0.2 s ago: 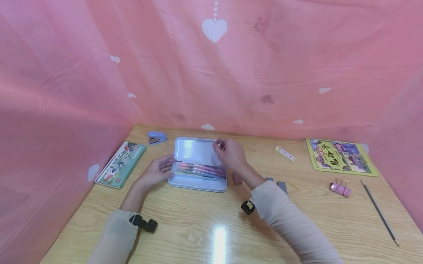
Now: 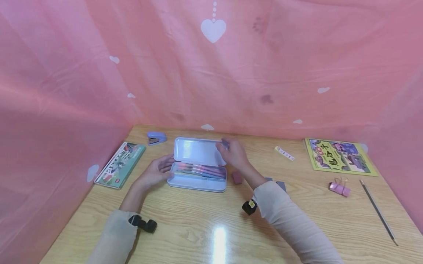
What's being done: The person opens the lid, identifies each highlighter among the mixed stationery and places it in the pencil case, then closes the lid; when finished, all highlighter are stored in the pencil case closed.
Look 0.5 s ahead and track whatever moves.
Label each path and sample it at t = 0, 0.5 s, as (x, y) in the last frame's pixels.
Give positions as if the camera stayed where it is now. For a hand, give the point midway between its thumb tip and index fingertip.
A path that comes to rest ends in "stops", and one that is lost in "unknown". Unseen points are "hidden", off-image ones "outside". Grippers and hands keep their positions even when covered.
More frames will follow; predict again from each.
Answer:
pale lavender hinged pencil case: (198, 166) (197, 174)
right hand: (226, 140) (217, 166)

